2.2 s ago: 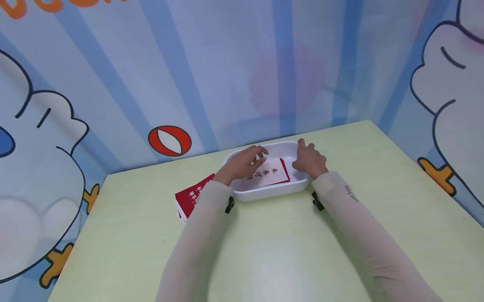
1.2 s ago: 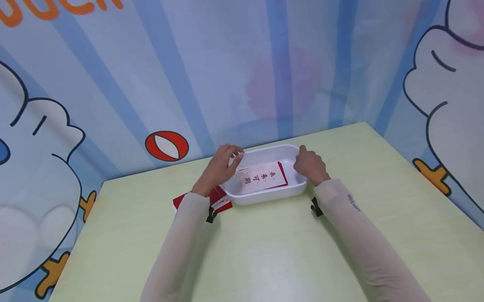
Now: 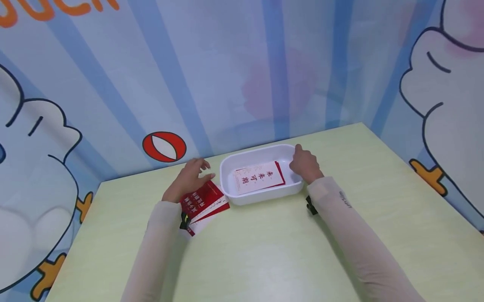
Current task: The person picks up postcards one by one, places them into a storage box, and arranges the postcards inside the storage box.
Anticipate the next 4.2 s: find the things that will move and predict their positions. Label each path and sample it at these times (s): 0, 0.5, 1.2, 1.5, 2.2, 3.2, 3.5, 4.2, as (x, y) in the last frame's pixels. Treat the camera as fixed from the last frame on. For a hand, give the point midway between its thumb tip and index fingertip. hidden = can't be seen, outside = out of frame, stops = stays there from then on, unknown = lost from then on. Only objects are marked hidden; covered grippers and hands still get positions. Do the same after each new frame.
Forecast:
red postcard with white text: (198, 200) (197, 201) (197, 201) (198, 200) (198, 196) (196, 188) (194, 185) (193, 176)
left hand: (214, 171) (210, 183) (209, 190) (210, 191) (210, 186) (206, 177) (204, 175) (206, 166)

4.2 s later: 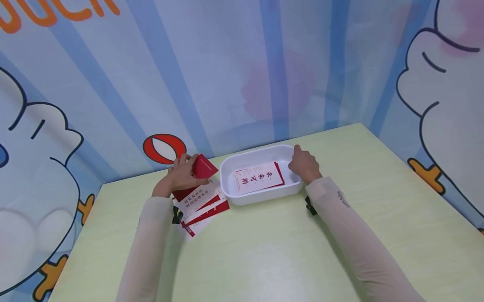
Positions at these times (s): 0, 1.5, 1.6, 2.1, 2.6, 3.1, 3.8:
red postcard with white text: (193, 176) (247, 168) (249, 168) (255, 171) (257, 173) (257, 174) (258, 177)
left hand: (206, 167) (253, 168) (255, 168) (261, 170) (265, 171) (266, 174) (266, 176)

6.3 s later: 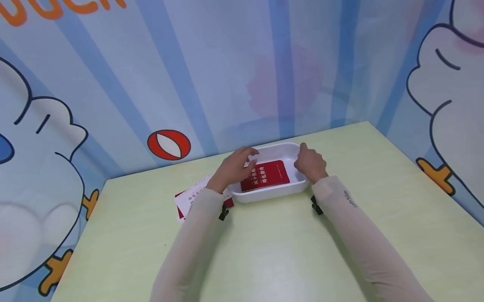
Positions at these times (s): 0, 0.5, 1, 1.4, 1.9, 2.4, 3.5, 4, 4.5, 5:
pale pink postcard with two lines of text: (192, 196) (192, 196) (192, 196) (192, 196) (192, 196) (198, 197) (199, 194) (197, 189) (195, 177) (203, 169)
left hand: (256, 158) (239, 155) (223, 158) (217, 167) (206, 175) (198, 183) (200, 190) (198, 183) (191, 166) (199, 161)

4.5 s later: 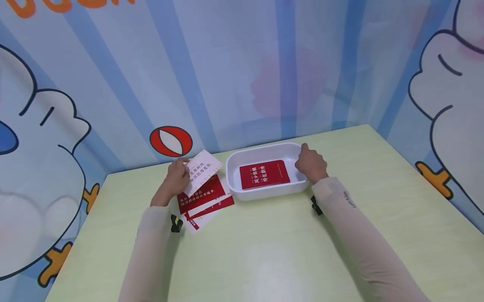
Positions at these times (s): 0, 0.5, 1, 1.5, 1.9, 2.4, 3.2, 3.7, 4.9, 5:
pale pink postcard with two lines of text: (198, 173) (205, 166) (222, 164) (242, 162) (253, 161) (260, 160) (270, 166) (268, 169) (267, 172) (267, 173)
left hand: (192, 164) (201, 158) (216, 156) (232, 154) (242, 152) (249, 150) (261, 154) (263, 158) (265, 163) (264, 163)

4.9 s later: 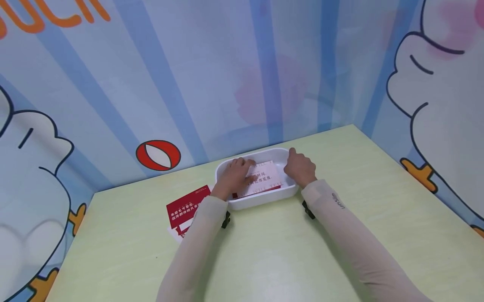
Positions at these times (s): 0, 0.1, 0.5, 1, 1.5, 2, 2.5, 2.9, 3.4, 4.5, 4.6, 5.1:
left hand: (254, 169) (254, 170) (254, 171) (254, 172) (253, 173) (254, 173) (255, 174) (255, 174) (254, 173) (245, 164) (242, 164) (229, 165)

